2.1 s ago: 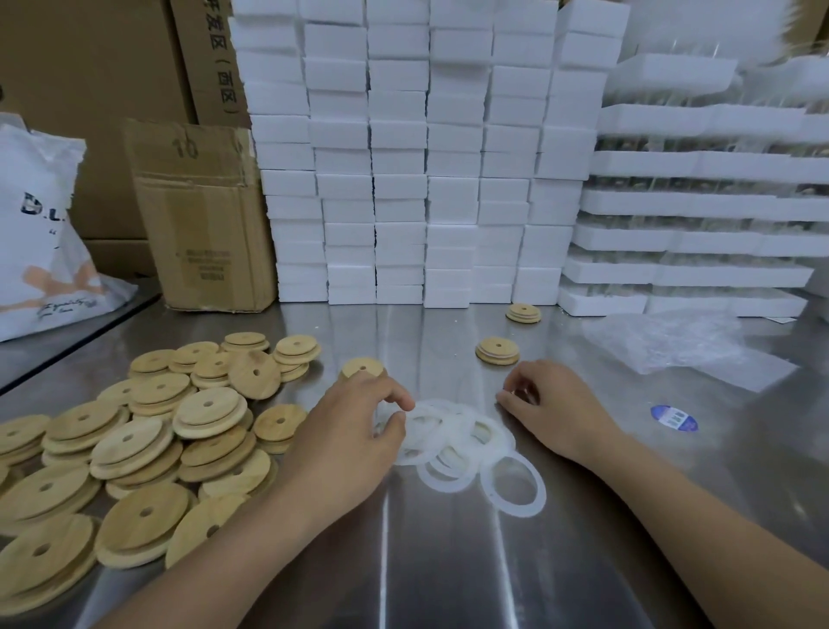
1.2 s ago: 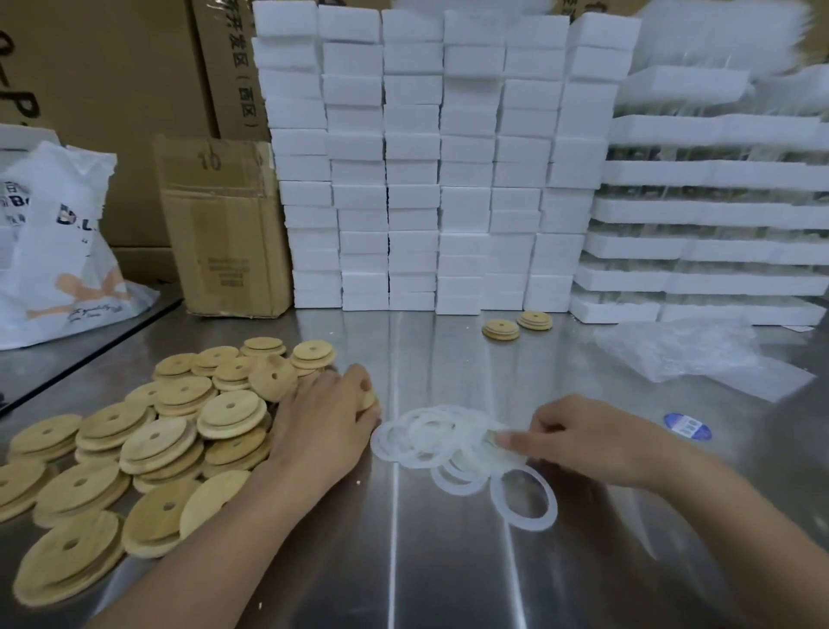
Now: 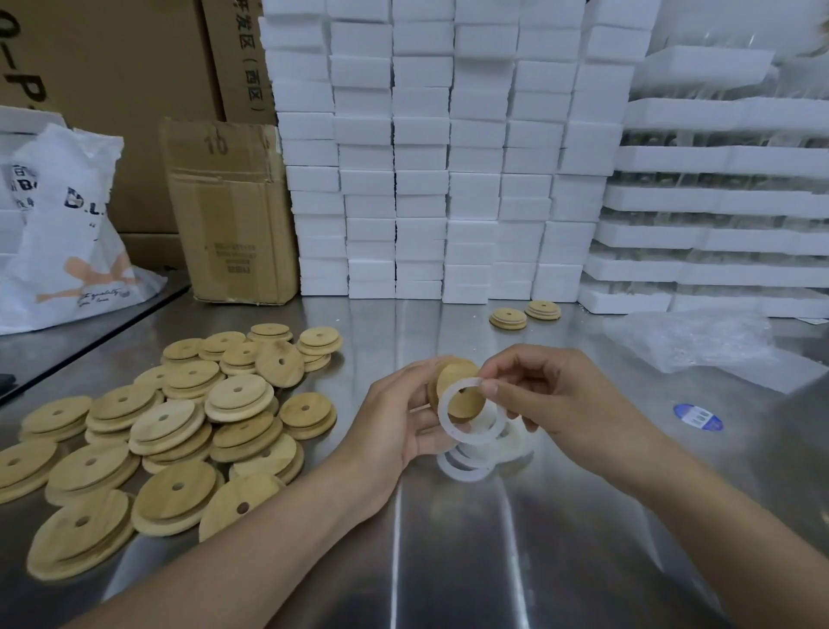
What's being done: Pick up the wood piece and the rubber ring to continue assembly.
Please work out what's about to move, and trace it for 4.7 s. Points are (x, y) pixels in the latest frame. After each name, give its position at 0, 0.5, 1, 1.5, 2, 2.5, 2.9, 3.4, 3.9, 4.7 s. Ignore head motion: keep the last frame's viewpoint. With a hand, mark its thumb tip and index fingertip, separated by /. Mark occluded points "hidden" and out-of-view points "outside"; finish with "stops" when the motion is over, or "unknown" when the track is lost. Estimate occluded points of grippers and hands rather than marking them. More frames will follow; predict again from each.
round bamboo lid with hole: (457, 389) (477, 409) (477, 406) (477, 406) (481, 409) (481, 411) (470, 398) (456, 390) (456, 385) (475, 394)
translucent white rubber ring: (471, 411) (475, 408) (476, 404) (477, 404) (482, 404) (482, 406) (472, 395) (460, 388) (457, 382) (475, 389)
left hand: (439, 368)/(463, 368) (477, 405)/(490, 382) (463, 404)/(479, 382) (463, 401)/(483, 385) (462, 394)/(482, 378) (464, 393)/(469, 375) (454, 387)/(459, 371) (438, 379)/(446, 362) (451, 380)/(442, 360) (466, 385)/(468, 356)
right hand: (481, 384)/(481, 390) (483, 383)/(490, 387) (493, 377)/(492, 382) (493, 377)/(492, 382) (496, 381)/(502, 385) (498, 383)/(501, 387) (494, 395)/(500, 400) (487, 406)/(492, 416) (488, 398)/(493, 413) (508, 397)/(517, 416)

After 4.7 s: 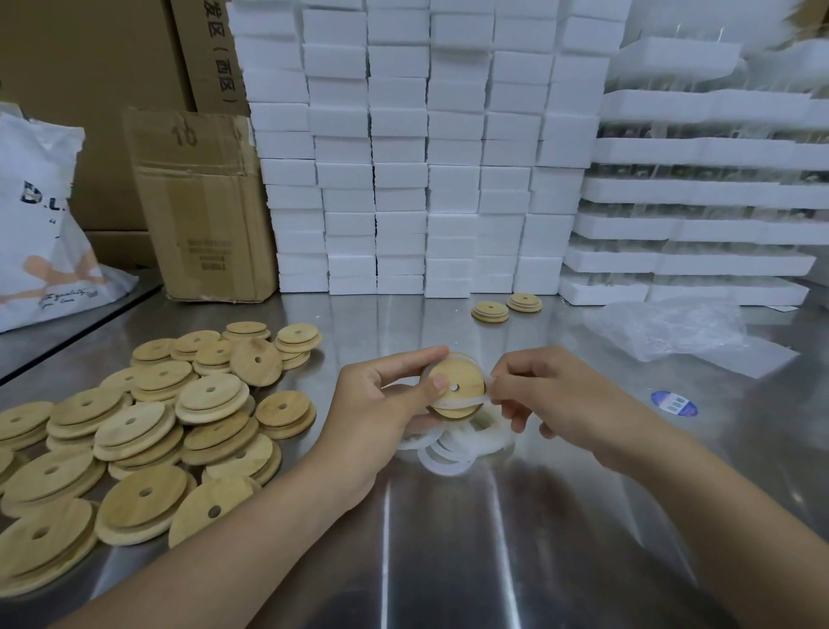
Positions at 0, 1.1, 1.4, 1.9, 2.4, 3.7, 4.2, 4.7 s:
round bamboo lid with hole: (455, 386) (440, 392) (445, 387) (445, 390) (441, 382) (426, 363) (433, 368) (437, 371)
translucent white rubber ring: (456, 383) (441, 392) (447, 388) (445, 392) (441, 382) (427, 364) (433, 365) (437, 369)
left hand: (445, 378)/(447, 349) (445, 388)/(445, 357) (446, 382)/(451, 349) (441, 389)/(444, 355) (434, 379)/(440, 345) (418, 363)/(413, 330) (441, 380)/(429, 357) (449, 391)/(431, 367)
right hand: (488, 389)/(497, 408) (465, 375)/(473, 383) (474, 362)/(476, 374) (472, 375)/(475, 387) (475, 377)/(476, 395) (450, 383)/(457, 390) (465, 368)/(455, 338) (462, 372)/(456, 344)

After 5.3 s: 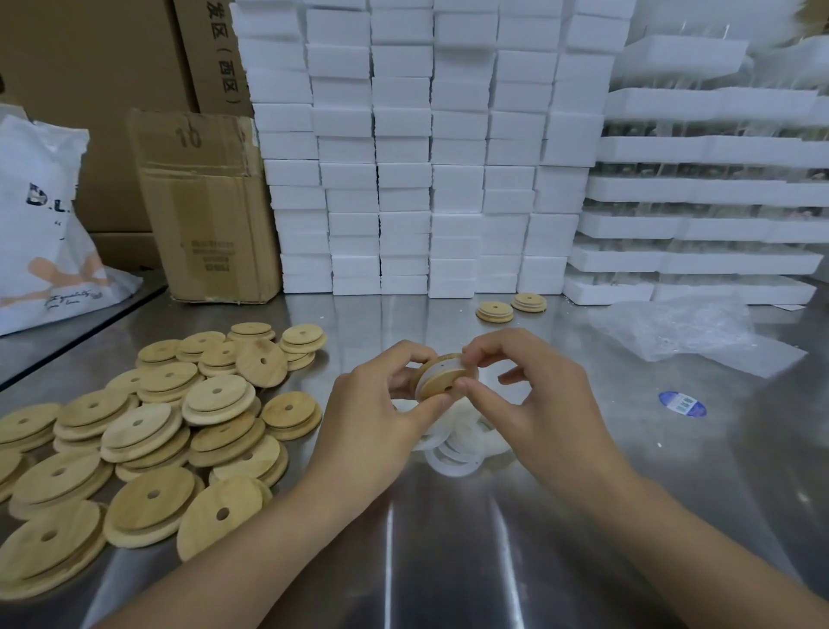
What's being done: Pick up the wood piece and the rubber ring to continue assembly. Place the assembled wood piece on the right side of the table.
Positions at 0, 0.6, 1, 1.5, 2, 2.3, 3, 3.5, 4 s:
round bamboo lid with hole: (443, 377) (443, 387) (443, 391) (449, 392) (443, 380) (448, 378) (548, 378) (501, 327) (501, 327)
translucent white rubber ring: (443, 377) (443, 387) (443, 391) (449, 392) (443, 380) (448, 378) (548, 378) (501, 327) (501, 327)
left hand: (454, 395)/(442, 368) (452, 403)/(443, 378) (457, 408)/(447, 385) (446, 408)/(448, 380) (451, 399)/(447, 367) (455, 389)/(450, 361) (443, 412)/(453, 400) (436, 401)/(449, 393) (332, 392)/(326, 414)
right hand: (463, 382)/(464, 363) (462, 393)/(474, 382) (465, 398)/(474, 389) (476, 385)/(478, 386) (493, 356)/(494, 355) (471, 373)/(480, 362) (561, 363)/(576, 386) (524, 379)/(516, 377) (462, 410)/(458, 389)

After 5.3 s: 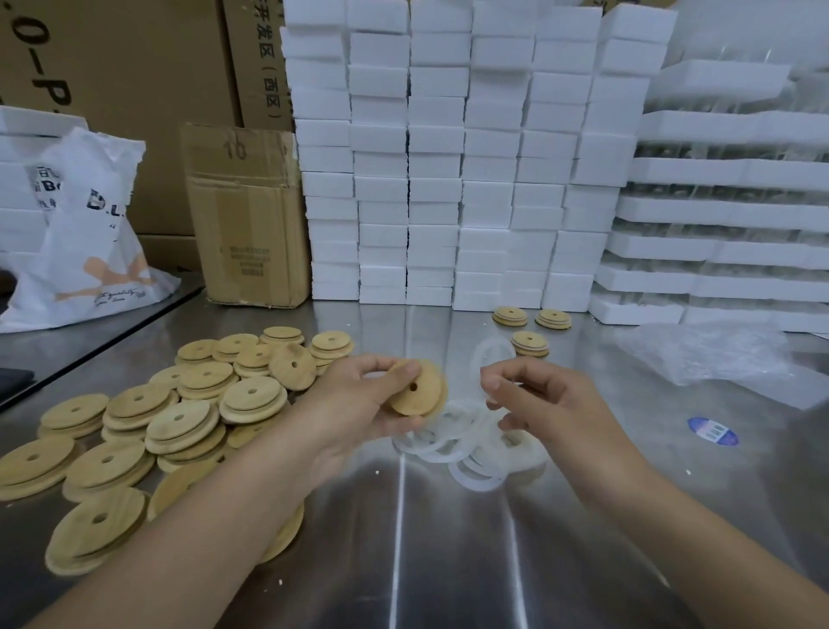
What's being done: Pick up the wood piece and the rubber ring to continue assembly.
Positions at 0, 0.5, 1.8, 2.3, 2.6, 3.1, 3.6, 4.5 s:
round bamboo lid with hole: (417, 388) (461, 422) (490, 429) (484, 420) (485, 421) (482, 421) (470, 406) (451, 377)
translucent white rubber ring: (494, 367) (488, 421) (490, 421) (486, 413) (486, 414) (484, 414) (473, 400) (451, 376)
left hand: (418, 362)/(415, 373) (448, 393)/(466, 403) (477, 412)/(496, 405) (467, 403)/(482, 385) (471, 400)/(485, 378) (460, 393)/(486, 385) (466, 390)/(474, 362) (444, 364)/(446, 342)
right hand: (487, 379)/(481, 386) (484, 386)/(477, 380) (491, 391)/(493, 389) (498, 388)/(501, 377) (499, 388)/(496, 386) (503, 385)/(493, 387) (501, 389)/(499, 390) (479, 396)/(480, 412)

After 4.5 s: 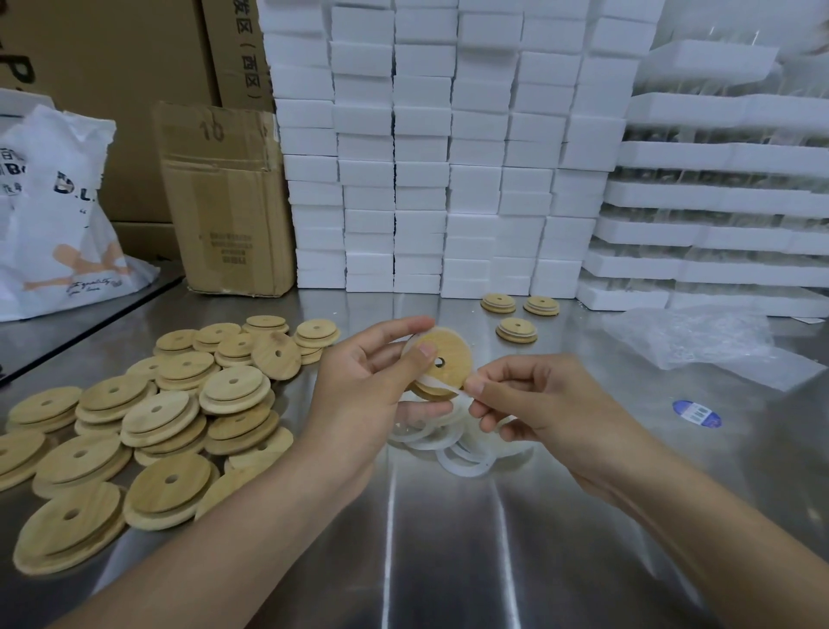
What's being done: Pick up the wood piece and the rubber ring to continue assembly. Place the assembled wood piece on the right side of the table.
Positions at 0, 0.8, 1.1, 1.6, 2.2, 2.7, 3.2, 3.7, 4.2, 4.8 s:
round bamboo lid with hole: (438, 363) (435, 390) (440, 373) (429, 362) (447, 390) (445, 384) (445, 378) (462, 386) hidden hidden
translucent white rubber ring: (438, 362) (436, 391) (441, 376) (431, 365) (447, 390) (445, 384) (445, 375) (462, 386) hidden hidden
left hand: (430, 350)/(432, 328) (448, 380)/(455, 349) (454, 363)/(451, 328) (437, 353)/(436, 315) (444, 382)/(454, 346) (439, 376)/(450, 339) (443, 388)/(433, 359) (449, 400)/(448, 378) unknown
right hand: (465, 382)/(467, 398) (471, 399)/(474, 412) (480, 393)/(482, 406) (450, 391)/(458, 409) (481, 377)/(481, 392) (481, 372)/(481, 386) (482, 375)/(478, 371) (473, 403)/(469, 380) unknown

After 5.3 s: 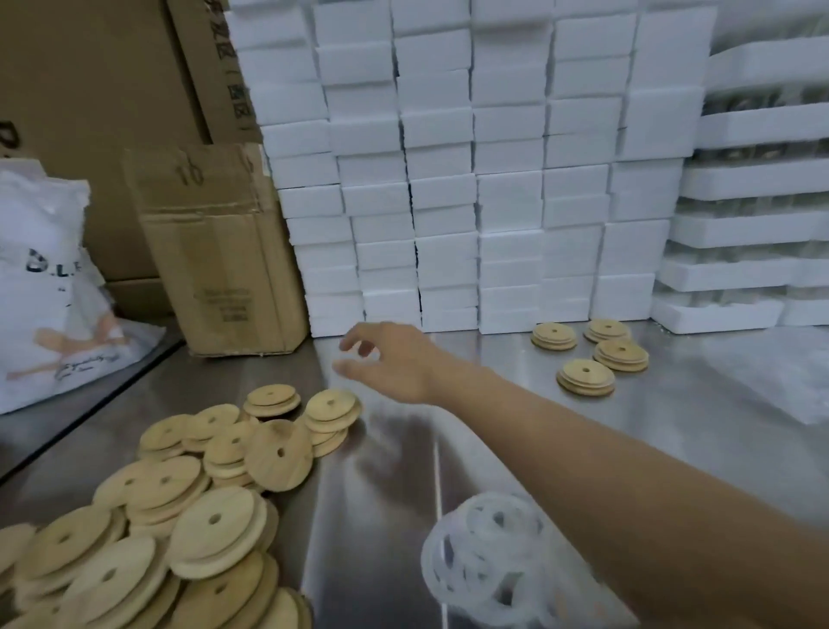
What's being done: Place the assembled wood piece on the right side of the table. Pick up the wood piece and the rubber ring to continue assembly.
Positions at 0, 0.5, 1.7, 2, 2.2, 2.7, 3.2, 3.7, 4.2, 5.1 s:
round bamboo lid with hole: (332, 409) hidden (433, 461) (447, 458) (478, 479) (533, 535) (525, 531) (525, 534) (524, 528) (519, 527)
translucent white rubber ring: hidden hidden (487, 595) (515, 504) (517, 517) (532, 530) (525, 526) stops

